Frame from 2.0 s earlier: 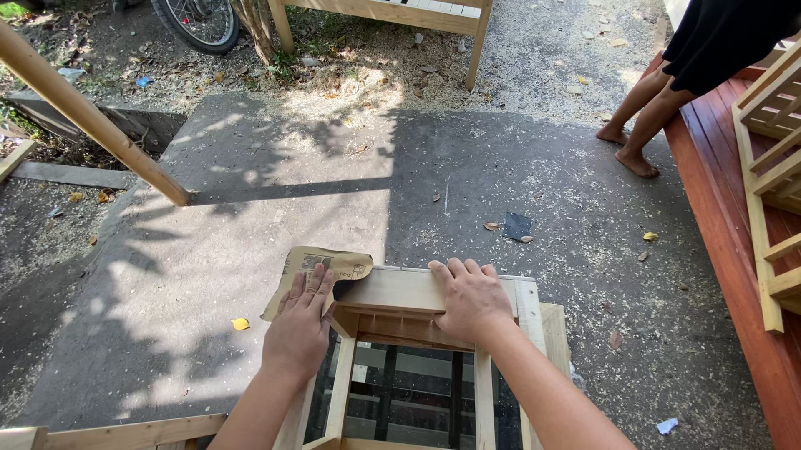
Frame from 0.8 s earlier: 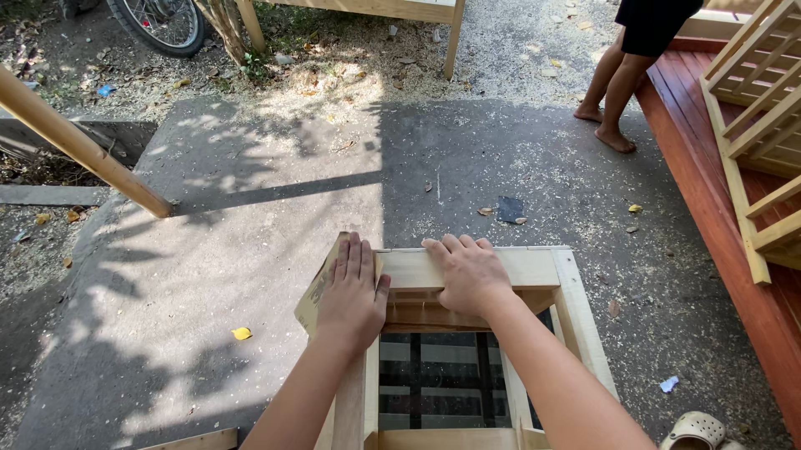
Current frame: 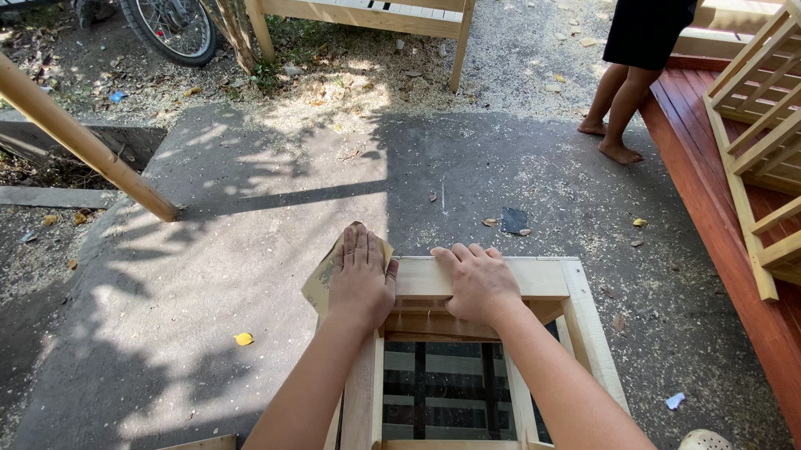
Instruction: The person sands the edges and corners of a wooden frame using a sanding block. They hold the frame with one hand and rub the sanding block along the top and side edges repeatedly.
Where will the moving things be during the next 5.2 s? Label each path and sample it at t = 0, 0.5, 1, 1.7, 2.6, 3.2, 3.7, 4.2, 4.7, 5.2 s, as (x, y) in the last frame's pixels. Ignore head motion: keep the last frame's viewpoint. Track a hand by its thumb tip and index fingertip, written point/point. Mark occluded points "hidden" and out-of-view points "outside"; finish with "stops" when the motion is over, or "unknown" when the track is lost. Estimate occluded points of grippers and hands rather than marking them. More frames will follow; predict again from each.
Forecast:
folded tan sandpaper sheet: (340, 273) (340, 272) (342, 283) (331, 288) (318, 286) (340, 279) (340, 298) (342, 288) (343, 267) (338, 269)
left hand: (390, 267)/(369, 236) (391, 265)/(371, 234) (392, 286)/(370, 249) (377, 295)/(364, 257) (368, 298)/(361, 259) (392, 295)/(384, 260) (401, 305)/(398, 265) (399, 302)/(400, 266) (387, 279)/(387, 249) (382, 288)/(379, 250)
right hand: (458, 300)/(437, 248) (449, 297)/(434, 246) (454, 305)/(436, 252) (457, 306)/(435, 254) (449, 305)/(432, 254) (447, 308)/(432, 256) (448, 307)/(435, 254) (443, 309)/(434, 258) (464, 306)/(486, 263) (471, 270)/(485, 269)

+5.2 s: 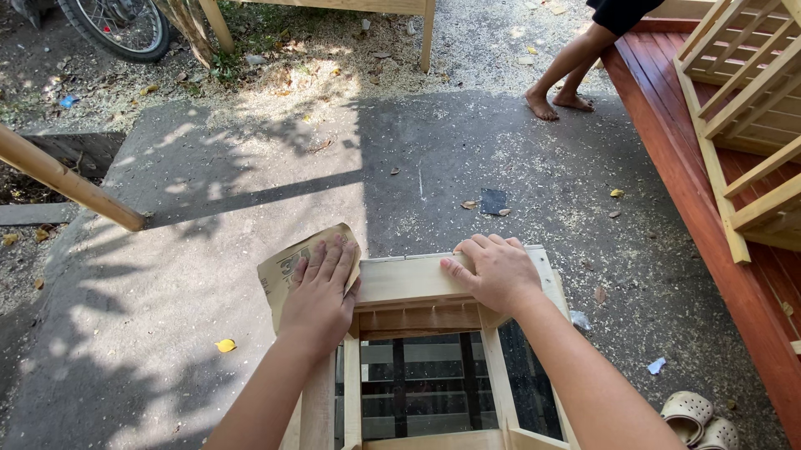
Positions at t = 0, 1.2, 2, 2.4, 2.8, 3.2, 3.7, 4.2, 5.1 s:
folded tan sandpaper sheet: (307, 271) (304, 304) (295, 318) (319, 254) (326, 252) (307, 286) (343, 268) (378, 270) (299, 274)
left hand: (354, 286)/(349, 247) (351, 308)/(324, 267) (358, 322)/(339, 276) (350, 256)/(332, 228) (348, 265)/(327, 230) (375, 280)/(357, 240) (403, 268)/(398, 234) (423, 294)/(427, 254) (345, 291)/(368, 256)

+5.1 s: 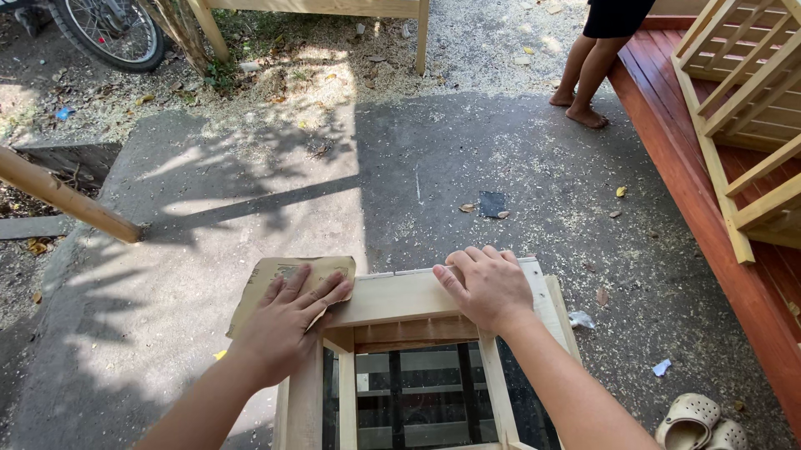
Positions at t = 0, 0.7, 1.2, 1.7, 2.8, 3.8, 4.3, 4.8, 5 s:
folded tan sandpaper sheet: (290, 290) (356, 279) (411, 270) (355, 276) (369, 277) (402, 270) (432, 269) (440, 268) (386, 273)
left hand: (338, 306)/(361, 268) (393, 303)/(428, 266) (446, 310)/(465, 277) (399, 301)/(411, 269) (400, 308)/(400, 266) (309, 311)/(284, 296) (306, 314)/(293, 299) (312, 314)/(312, 317) (309, 311)/(303, 309)
right hand: (439, 270)/(453, 271) (440, 269)/(454, 263) (466, 248)/(472, 242) (461, 246)/(472, 230) (438, 261)/(448, 237) (406, 315)/(368, 285) (421, 309)/(392, 276) (426, 309)/(399, 272) (369, 312)/(345, 275)

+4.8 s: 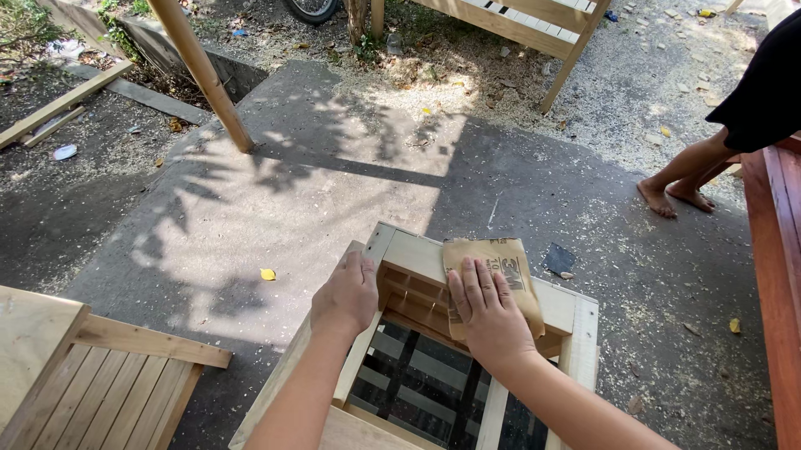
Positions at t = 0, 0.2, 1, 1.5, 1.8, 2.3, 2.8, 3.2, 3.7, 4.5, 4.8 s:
folded tan sandpaper sheet: (491, 283) (439, 264) (500, 287) (498, 288) (428, 262) (402, 237) (388, 225) (464, 261) (473, 268) (448, 257) (549, 311)
left hand: (365, 264)/(362, 268) (365, 260)/(357, 258) (370, 260)/(361, 261) (372, 259)/(360, 254) (371, 261)/(358, 253) (356, 254)/(348, 249) (363, 258)/(335, 236) (367, 255)/(332, 232) (375, 258)/(347, 233) (407, 257)/(393, 226) (414, 262)/(401, 231)
right hand: (460, 313)/(452, 269) (409, 291)/(404, 249) (468, 317)/(459, 273) (466, 319)/(458, 273) (403, 296)/(390, 249) (396, 284)/(372, 241) (371, 259)/(362, 229) (438, 304)/(421, 259) (457, 315)/(437, 268) (425, 290)/(423, 245) (527, 350)/(539, 290)

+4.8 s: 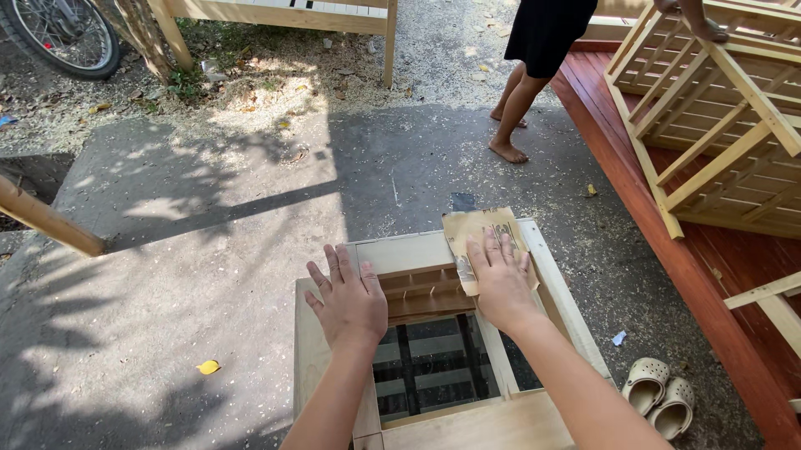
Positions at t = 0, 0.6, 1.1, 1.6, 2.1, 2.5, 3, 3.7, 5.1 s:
folded tan sandpaper sheet: (488, 247) (507, 311) (416, 269) (413, 269) (420, 266) (414, 269) (411, 273) (490, 266) (458, 273)
left hand: (366, 268)/(337, 247) (375, 257)/(354, 233) (371, 255)/(351, 235) (367, 254)/(345, 231) (371, 258)/(346, 233) (371, 256)/(345, 233) (371, 259)/(344, 235) (373, 258)/(346, 233) (371, 255)/(348, 230)
right hand: (489, 287)/(473, 236) (506, 324)/(502, 298) (423, 258)/(428, 251) (413, 256)/(415, 251) (433, 253)/(432, 246) (413, 255)/(414, 249) (414, 261)/(415, 256) (471, 254)/(472, 247) (476, 259)/(465, 245)

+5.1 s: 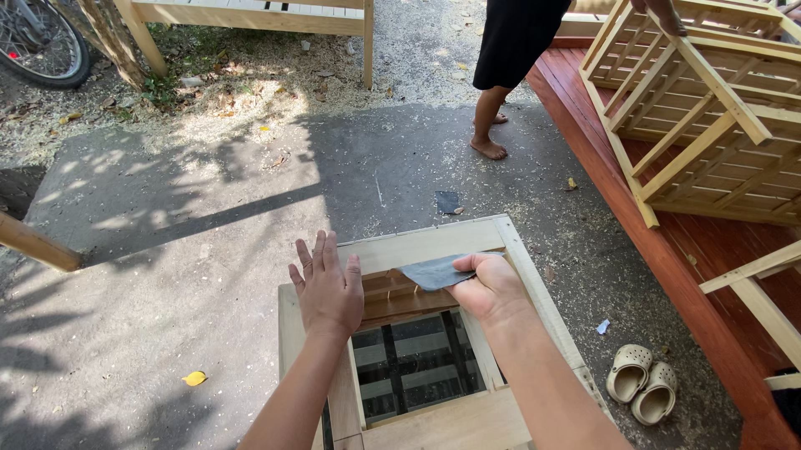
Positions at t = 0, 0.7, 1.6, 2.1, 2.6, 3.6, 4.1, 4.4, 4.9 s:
folded tan sandpaper sheet: (441, 271) (272, 271) (286, 305) (293, 293) (293, 315) (281, 318) (279, 315) (290, 349) (287, 333)
left hand: (353, 258)/(330, 233) (288, 303)/(259, 253) (310, 310)/(281, 281) (310, 300)/(281, 272) (312, 326)/(281, 293) (318, 344)/(311, 304) (325, 328)/(308, 292) (328, 379)/(315, 335) (324, 361)/(309, 324)
right hand: (457, 257)/(447, 243) (462, 242)/(467, 196) (477, 300)/(473, 254) (478, 297)/(483, 242) (476, 305)/(481, 245) (479, 296)/(481, 240) stops

